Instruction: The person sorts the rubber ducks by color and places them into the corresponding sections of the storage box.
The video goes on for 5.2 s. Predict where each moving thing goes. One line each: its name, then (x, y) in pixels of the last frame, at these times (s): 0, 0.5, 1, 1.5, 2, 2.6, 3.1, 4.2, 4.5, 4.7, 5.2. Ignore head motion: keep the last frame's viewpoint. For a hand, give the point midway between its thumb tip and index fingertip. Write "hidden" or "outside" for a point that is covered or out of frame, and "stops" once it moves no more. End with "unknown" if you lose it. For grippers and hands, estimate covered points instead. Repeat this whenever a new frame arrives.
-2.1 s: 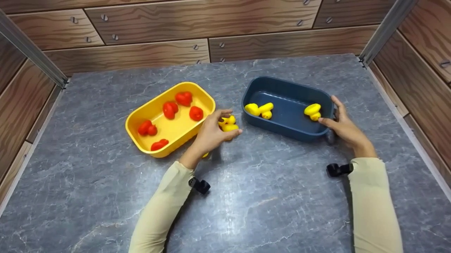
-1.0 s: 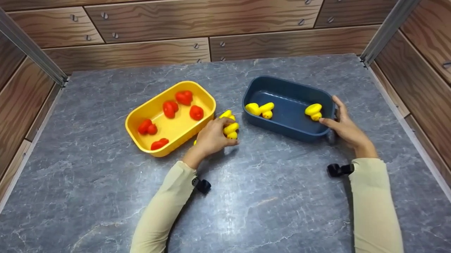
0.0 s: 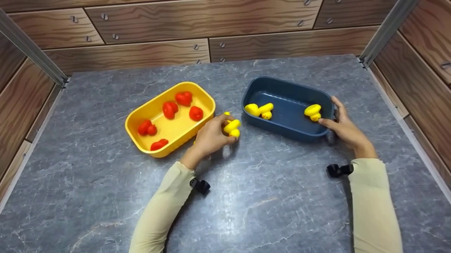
yellow rubber duck: (233, 128) (242, 120) (257, 114) (277, 110) (289, 103) (295, 106) (297, 100) stops
left hand: (242, 133) (251, 125) (265, 119) (285, 114) (296, 108) (303, 111) (302, 111) (258, 111) (247, 108) (242, 109) (239, 115)

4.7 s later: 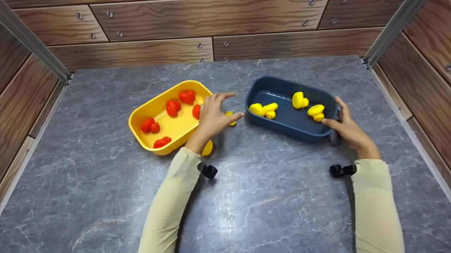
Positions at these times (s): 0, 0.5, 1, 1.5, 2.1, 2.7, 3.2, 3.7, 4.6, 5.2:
yellow rubber duck: (230, 118) (230, 118) (230, 118) (231, 118) (231, 118) (231, 115) (230, 107) (236, 105) (275, 103) (296, 101)
left hand: (245, 108) (242, 114) (242, 119) (240, 120) (237, 121) (239, 118) (239, 110) (244, 108) (282, 107) (302, 105)

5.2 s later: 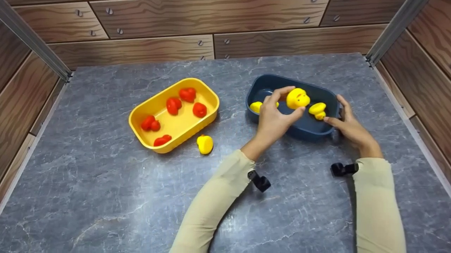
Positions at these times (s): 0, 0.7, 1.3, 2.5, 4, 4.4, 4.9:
yellow rubber duck: (297, 99) (300, 103) (304, 108) (283, 118) stops
left hand: (303, 103) (305, 107) (303, 108) (267, 129) (217, 141) (216, 143) (216, 148)

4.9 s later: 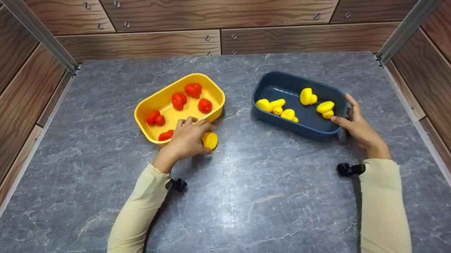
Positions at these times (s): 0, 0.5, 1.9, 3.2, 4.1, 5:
yellow rubber duck: (210, 141) (211, 140) (215, 121) (284, 104) (309, 108) (307, 106)
left hand: (221, 145) (219, 145) (224, 126) (290, 109) (314, 113) (312, 110)

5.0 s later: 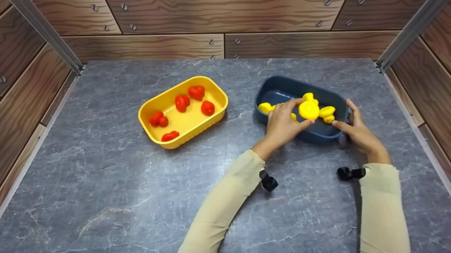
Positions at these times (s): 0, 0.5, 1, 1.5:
yellow rubber duck: (309, 110) (310, 123) (318, 129) (318, 129)
left hand: (313, 114) (312, 113) (304, 114) (295, 115)

